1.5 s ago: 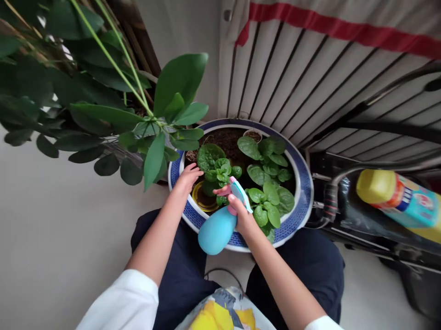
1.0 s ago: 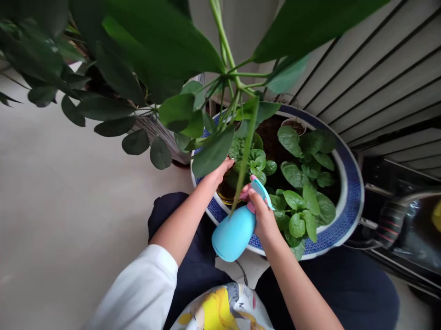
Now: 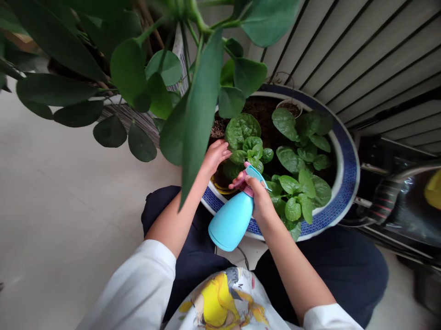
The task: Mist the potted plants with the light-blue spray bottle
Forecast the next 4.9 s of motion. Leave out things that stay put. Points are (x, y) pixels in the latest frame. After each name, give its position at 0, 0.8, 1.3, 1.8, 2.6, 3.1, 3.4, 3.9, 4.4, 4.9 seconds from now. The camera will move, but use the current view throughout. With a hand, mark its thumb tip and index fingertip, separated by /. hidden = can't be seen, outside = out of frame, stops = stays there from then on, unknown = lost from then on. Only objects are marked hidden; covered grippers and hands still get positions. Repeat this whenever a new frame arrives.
light-blue spray bottle: (236, 214) (233, 209) (233, 207) (232, 206) (238, 206) (245, 204) stops
right hand: (246, 176)/(244, 163) (241, 171)/(240, 161) (240, 170)/(236, 166) (241, 169)/(237, 167) (254, 168)/(251, 164) (260, 166)/(258, 158) (257, 165)/(256, 155) (250, 167)/(248, 153) (251, 166)/(250, 154) (254, 165)/(252, 156)

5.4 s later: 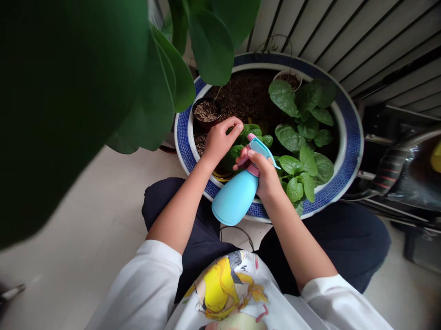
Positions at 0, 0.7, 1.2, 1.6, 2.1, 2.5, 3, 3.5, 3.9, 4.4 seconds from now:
left hand: (245, 124)/(244, 130) (247, 125)/(247, 127) (231, 112)/(246, 120) (242, 131)/(246, 122) (245, 130)/(248, 123) (236, 116)/(247, 122) (240, 116)/(248, 121) (239, 128)/(240, 122) (240, 128)/(242, 122) (241, 117)/(246, 118)
right hand: (248, 150)/(246, 138) (245, 151)/(244, 149) (245, 151)/(244, 138) (247, 149)/(243, 136) (245, 151)/(242, 146) (245, 153)/(242, 143) (245, 152)/(242, 141) (244, 153)/(242, 139) (249, 149)/(248, 137) (248, 149)/(247, 134)

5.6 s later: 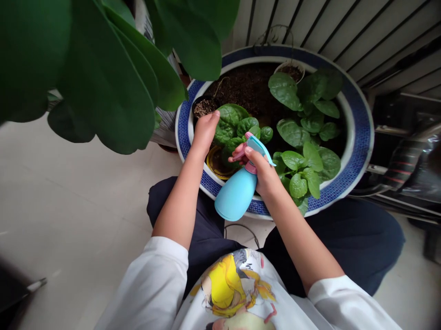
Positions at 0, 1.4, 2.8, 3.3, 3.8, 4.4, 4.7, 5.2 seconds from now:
left hand: (221, 107)/(222, 120) (222, 107)/(226, 114) (220, 114)/(223, 124) (226, 117)/(223, 128) (224, 122)/(229, 120) (232, 133)/(242, 119) (239, 137)/(249, 124) (229, 140)/(228, 133)
right hand: (246, 147)/(243, 134) (245, 147)/(243, 134) (239, 157)/(236, 139) (239, 157)/(235, 146) (239, 157)/(237, 139) (237, 156)/(235, 145) (240, 152)/(238, 152) (243, 152)/(241, 147)

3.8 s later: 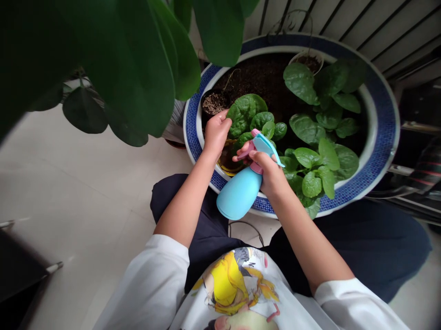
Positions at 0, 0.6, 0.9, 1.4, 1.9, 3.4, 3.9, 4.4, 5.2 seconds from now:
left hand: (235, 116)/(240, 114) (243, 127)/(254, 113) (250, 132)/(261, 119) (238, 136)/(238, 128) (243, 139)/(235, 134) (233, 116)/(243, 119) (247, 127)/(239, 115) (243, 121)/(241, 124) (227, 116)/(241, 118)
right hand: (250, 153)/(249, 134) (248, 151)/(246, 140) (252, 147)/(249, 147) (255, 147)/(253, 142) (253, 149)/(251, 139) (251, 149)/(250, 144) (247, 148)/(245, 147) (248, 148)/(247, 143) (248, 148)/(247, 140)

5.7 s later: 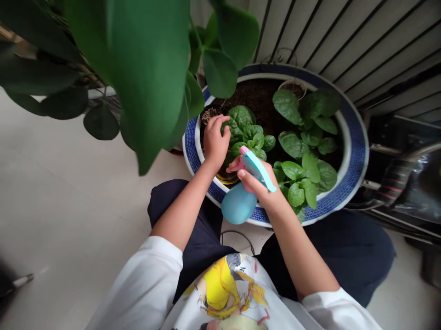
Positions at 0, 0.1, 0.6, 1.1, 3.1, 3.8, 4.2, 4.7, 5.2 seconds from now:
light-blue spray bottle: (243, 194) (248, 207) (262, 214) (232, 199) (232, 198) (231, 197) stops
left hand: (227, 124)/(230, 117) (230, 121)/(237, 114) (237, 127)/(238, 128) (227, 144)/(227, 142) (233, 136)/(229, 144) (236, 130)/(231, 141) (238, 143)/(235, 144) (236, 133)/(231, 142) (239, 135)/(238, 139)
right hand: (240, 172)/(236, 158) (245, 183)/(235, 167) (259, 171)/(245, 158) (237, 160)/(235, 155) (236, 161)/(236, 155) (238, 156)/(234, 159) (236, 158)/(235, 157) (236, 158)/(236, 156) (240, 158)/(236, 160)

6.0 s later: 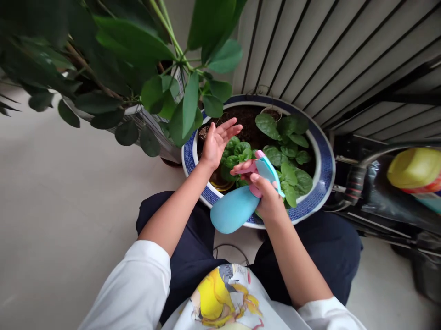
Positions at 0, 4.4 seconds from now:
light-blue spray bottle: (240, 203) (275, 177)
left hand: (217, 120)/(240, 122) (264, 150)/(266, 145)
right hand: (251, 174)/(247, 162) (277, 144)/(276, 147)

